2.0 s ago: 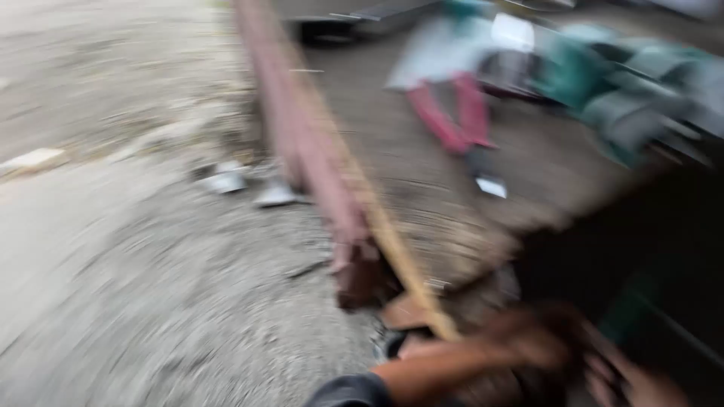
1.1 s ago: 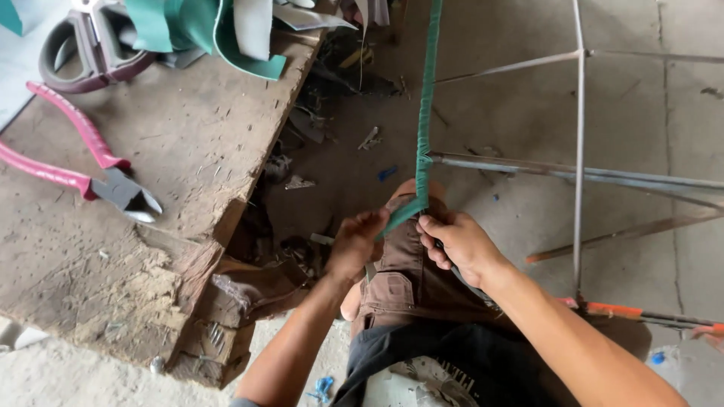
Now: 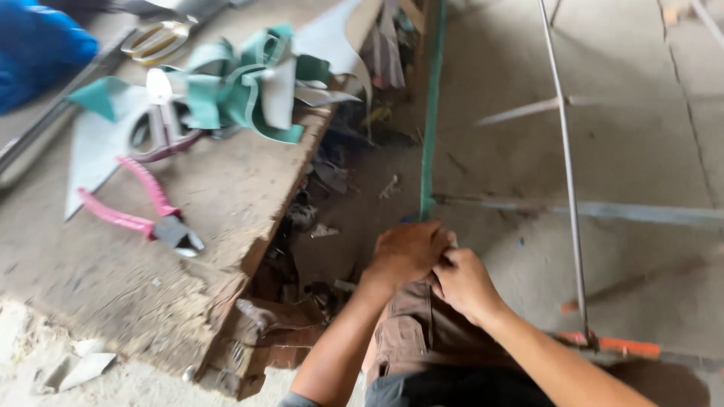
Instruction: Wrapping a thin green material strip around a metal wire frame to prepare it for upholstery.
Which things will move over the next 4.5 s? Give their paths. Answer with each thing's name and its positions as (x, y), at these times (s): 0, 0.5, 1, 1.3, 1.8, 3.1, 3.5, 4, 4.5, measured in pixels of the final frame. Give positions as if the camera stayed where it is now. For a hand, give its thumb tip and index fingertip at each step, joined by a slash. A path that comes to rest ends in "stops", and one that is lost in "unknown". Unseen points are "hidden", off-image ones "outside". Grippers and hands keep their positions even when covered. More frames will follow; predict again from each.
green vinyl strip: (425, 213) (426, 222) (461, 229) (424, 262) (432, 258) (430, 259) (429, 265) (433, 258) (434, 255)
black rubber cord: hidden hidden hidden (498, 332) (479, 318) hidden (443, 283) (481, 326) (470, 309)
left hand: (447, 235)/(442, 245) (471, 246)/(431, 264) (466, 241)/(461, 249) (419, 241)/(395, 287) (431, 268)/(432, 287) (429, 238)/(416, 276) (413, 267)/(396, 293) (439, 276)/(438, 281) (440, 261)/(448, 256)
right hand: (436, 262)/(435, 275) (438, 265)/(439, 289) (435, 264)/(435, 281) (432, 262)/(426, 266) (442, 251)/(434, 273) (437, 275)/(437, 290) (439, 275)/(454, 296) (441, 260)/(443, 284) (437, 255)/(439, 267)

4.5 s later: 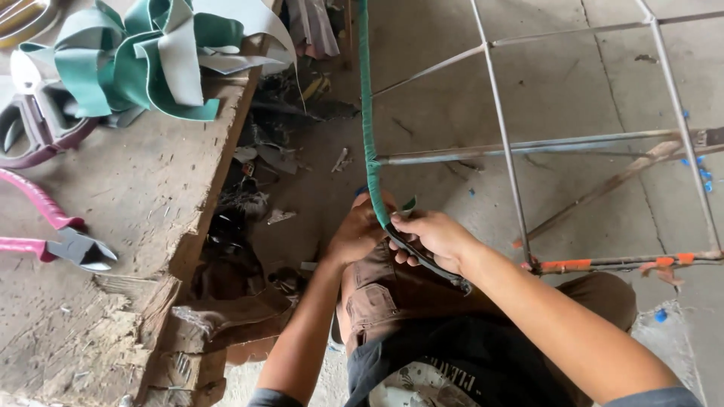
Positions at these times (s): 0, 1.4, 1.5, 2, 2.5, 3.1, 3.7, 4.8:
green vinyl strip: (387, 218) (388, 241) (390, 242) (390, 242) (395, 246) (393, 247) (395, 242) (395, 237)
black rubber cord: (430, 263) (429, 265) (429, 265) (438, 266) (441, 267) (434, 278) (428, 256) (464, 278)
left hand: (394, 223)/(400, 217) (393, 225)/(388, 237) (393, 226)/(389, 240) (392, 226)/(392, 236) (399, 227)/(397, 247) (396, 228)/(394, 254) (394, 225)/(394, 252) (433, 274)/(444, 290)
right hand: (389, 218)/(394, 229) (411, 331)/(413, 320) (448, 301)/(433, 282) (475, 281)/(456, 280) (483, 283)/(459, 288) (468, 307)/(462, 309) (404, 234)/(402, 246) (398, 227)/(389, 236)

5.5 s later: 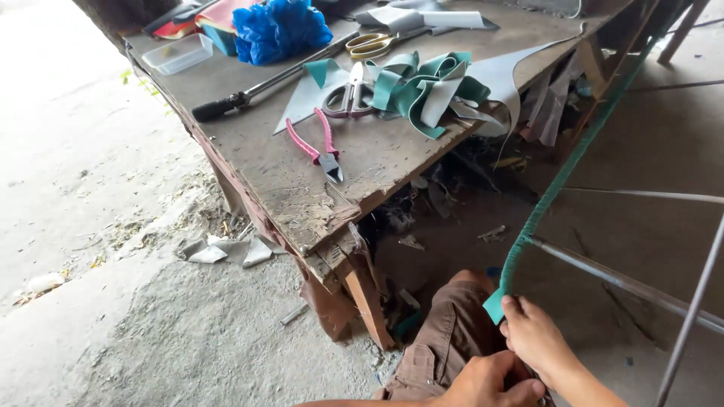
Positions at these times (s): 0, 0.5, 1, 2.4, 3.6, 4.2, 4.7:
black rubber cord: hidden hidden hidden (497, 383) hidden (496, 387) (528, 399)
left hand: (540, 379)/(529, 380) (505, 367)/(508, 384) (498, 369)/(490, 382) (501, 379)/(503, 373) (475, 362)/(489, 367) (509, 382)/(512, 382) (532, 396)/(517, 379)

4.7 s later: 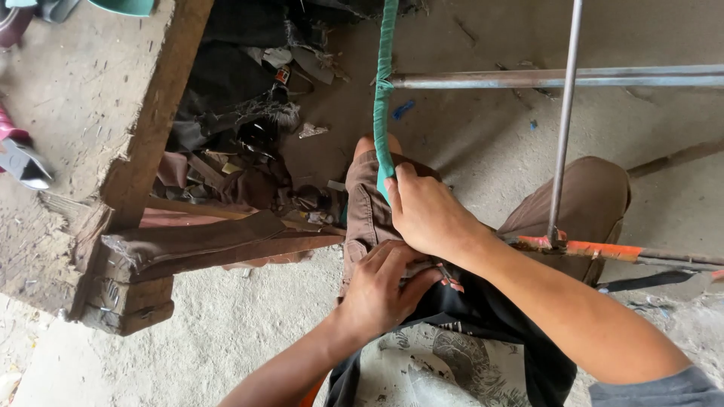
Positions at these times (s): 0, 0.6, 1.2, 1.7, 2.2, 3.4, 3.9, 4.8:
black rubber cord: (441, 269) (433, 303) (416, 277) (432, 283) (412, 282) (448, 265) (442, 271) (453, 278)
left hand: (440, 273)/(422, 262) (442, 278)/(420, 269) (422, 275)/(412, 273) (429, 276)/(413, 259) (409, 269)/(403, 278) (325, 220)/(303, 216) (434, 252)/(437, 252) (320, 217)/(327, 233)

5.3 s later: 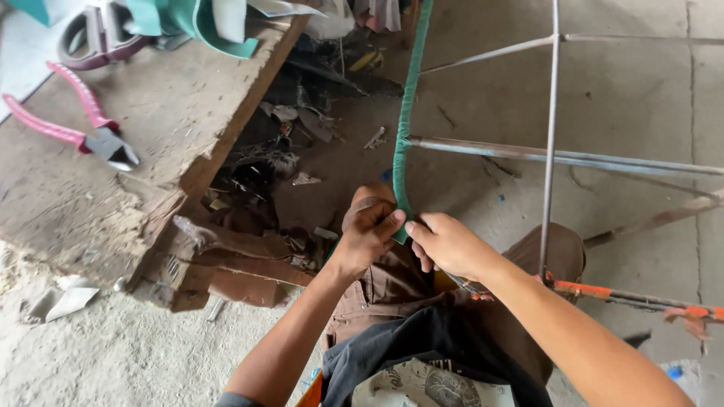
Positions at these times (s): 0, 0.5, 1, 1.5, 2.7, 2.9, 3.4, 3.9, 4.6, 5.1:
green vinyl strip: (402, 226) (397, 223) (393, 227) (392, 222) (390, 212) (392, 211) (396, 218) (401, 223) (403, 233) (406, 249)
black rubber cord: (455, 278) (404, 224) (407, 240) (410, 258) (355, 263) (355, 263) (389, 235) (409, 236) (420, 248) (421, 249)
left hand: (399, 203)/(395, 223) (400, 211)/(403, 229) (395, 212)/(406, 226) (392, 208)/(400, 226) (391, 211)/(392, 235) (386, 211)/(399, 232) (391, 210)/(399, 239) (398, 217)/(401, 246) (394, 230)/(393, 261) (394, 263)/(396, 293)
right hand: (408, 224)/(415, 255) (414, 257)/(418, 226) (398, 237)/(401, 229) (415, 217)/(420, 219) (446, 149)/(445, 154) (427, 188)/(438, 183) (391, 247)/(408, 221) (403, 248)/(431, 228) (425, 271)/(435, 241) (424, 270)/(428, 247)

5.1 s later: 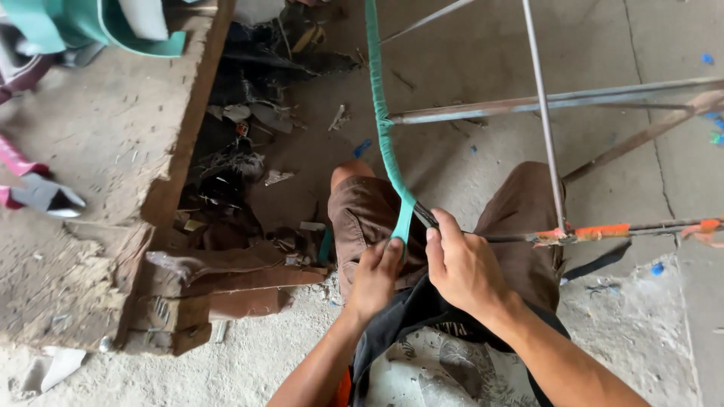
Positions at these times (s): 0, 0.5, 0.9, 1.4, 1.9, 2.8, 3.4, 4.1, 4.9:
green vinyl strip: (404, 220) (427, 191) (424, 189) (421, 195) (418, 202) (410, 206) (407, 202) stops
black rubber cord: (427, 216) (438, 207) (433, 206) (439, 216) (437, 215) (430, 213) (422, 216) (439, 232) (424, 219)
left hand: (396, 238)/(405, 266) (427, 193)/(446, 197) (420, 192)/(430, 176) (439, 178)/(405, 185) (416, 193)/(404, 223) (423, 219)/(421, 220) (409, 216)/(405, 226) (414, 208)/(421, 207) (409, 317)/(421, 303)
right hand: (429, 236)/(427, 213) (430, 229)/(424, 205) (428, 231)/(427, 202) (432, 234)/(432, 197) (432, 231)/(428, 206) (425, 225)/(418, 189) (421, 233)/(424, 201) (428, 195)/(436, 172) (410, 197)/(414, 222)

